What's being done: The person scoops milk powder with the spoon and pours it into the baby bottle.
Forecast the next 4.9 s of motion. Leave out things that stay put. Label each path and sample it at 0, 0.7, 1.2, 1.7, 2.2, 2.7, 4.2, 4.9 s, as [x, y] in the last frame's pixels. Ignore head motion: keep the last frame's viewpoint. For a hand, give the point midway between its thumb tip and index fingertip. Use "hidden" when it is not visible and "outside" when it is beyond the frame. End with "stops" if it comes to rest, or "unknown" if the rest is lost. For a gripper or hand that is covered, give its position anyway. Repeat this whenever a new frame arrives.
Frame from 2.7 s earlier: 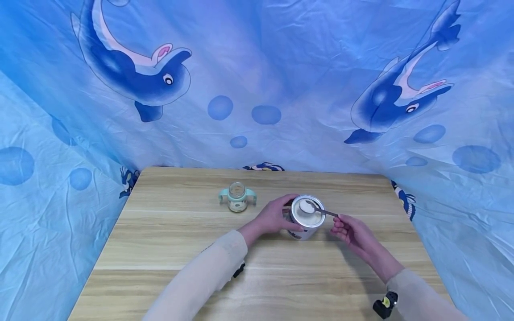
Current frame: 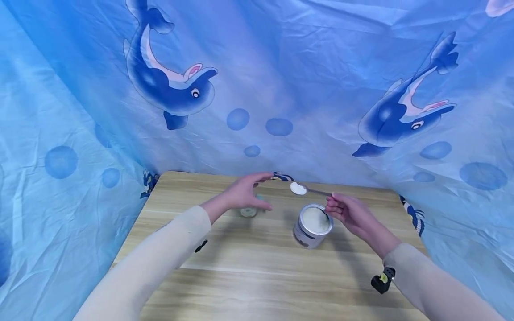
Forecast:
brown long-handled spoon: [313, 192] [286, 183] [272, 180] [267, 182] [264, 185] [264, 187] [260, 187] [260, 187]
left hand: [269, 192] [246, 188] [240, 193] [241, 196] [244, 199] stops
right hand: [327, 198] [300, 187] [285, 184] [278, 183] [275, 185] [273, 187] [267, 184] [266, 187]

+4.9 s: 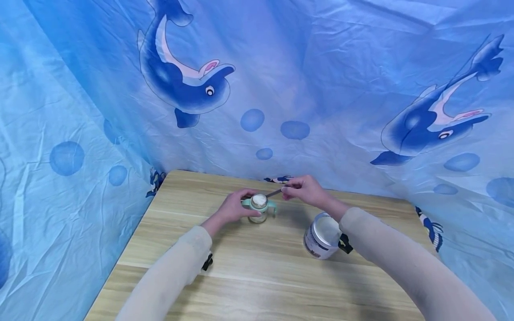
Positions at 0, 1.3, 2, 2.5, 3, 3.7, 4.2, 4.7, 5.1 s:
brown long-handled spoon: [273, 193] [273, 195] [274, 197] [275, 194] [287, 184] [328, 197] [348, 209] [354, 223] [351, 226]
left hand: [255, 205] [256, 206] [256, 206] [255, 206] [254, 201] [272, 199] [293, 210] [307, 222] [311, 228]
right hand: [280, 193] [276, 194] [278, 196] [282, 193] [299, 187] [343, 198] [362, 210] [369, 223] [366, 231]

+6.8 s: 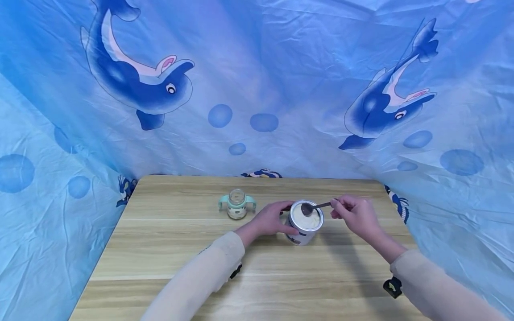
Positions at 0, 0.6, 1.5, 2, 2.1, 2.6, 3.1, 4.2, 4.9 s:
brown long-handled spoon: [320, 206] [318, 206] [314, 208] [315, 212] [315, 212] [317, 217] [319, 219] [319, 214] [318, 212]
right hand: [331, 209] [325, 208] [324, 207] [326, 211] [327, 213] [331, 220] [334, 223] [333, 218] [332, 216]

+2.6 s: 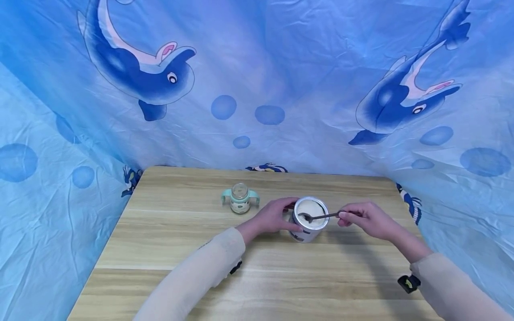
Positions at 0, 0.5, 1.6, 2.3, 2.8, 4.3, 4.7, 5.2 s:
brown long-handled spoon: [323, 217] [325, 219] [325, 213] [323, 211] [326, 212] [326, 203] [320, 193] [303, 183]
left hand: [300, 217] [300, 217] [299, 216] [299, 216] [300, 216] [294, 208] [284, 199] [259, 188]
right hand: [337, 220] [340, 223] [339, 218] [339, 216] [341, 216] [341, 207] [335, 197] [319, 187]

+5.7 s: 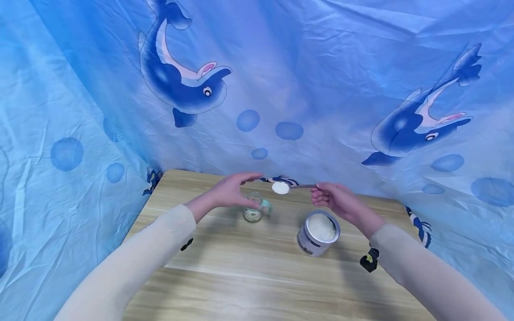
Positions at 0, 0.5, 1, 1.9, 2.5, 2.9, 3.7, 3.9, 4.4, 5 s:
brown long-handled spoon: [296, 186] [281, 186] [274, 188] [271, 190] [268, 189] [267, 190] stops
left hand: [256, 191] [249, 196] [248, 201] [249, 203] stops
right hand: [311, 190] [295, 187] [286, 189] [281, 188] [277, 186] [274, 189] [274, 195] stops

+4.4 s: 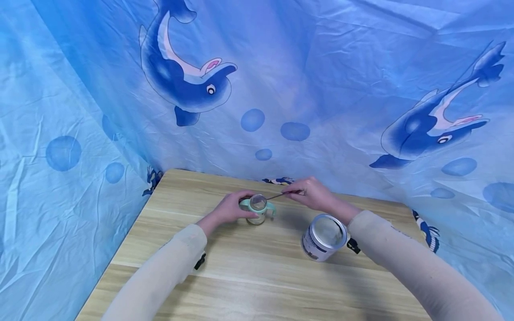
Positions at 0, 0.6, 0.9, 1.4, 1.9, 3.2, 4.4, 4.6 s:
brown long-handled spoon: [272, 197] [272, 197] [273, 193] [291, 189] [323, 191] [348, 222] [350, 235] [349, 236]
left hand: [253, 207] [254, 207] [254, 207] [254, 201] [279, 195] [319, 228] stops
right hand: [281, 196] [281, 196] [283, 192] [305, 188] [339, 193] [364, 222] [367, 234] [366, 237]

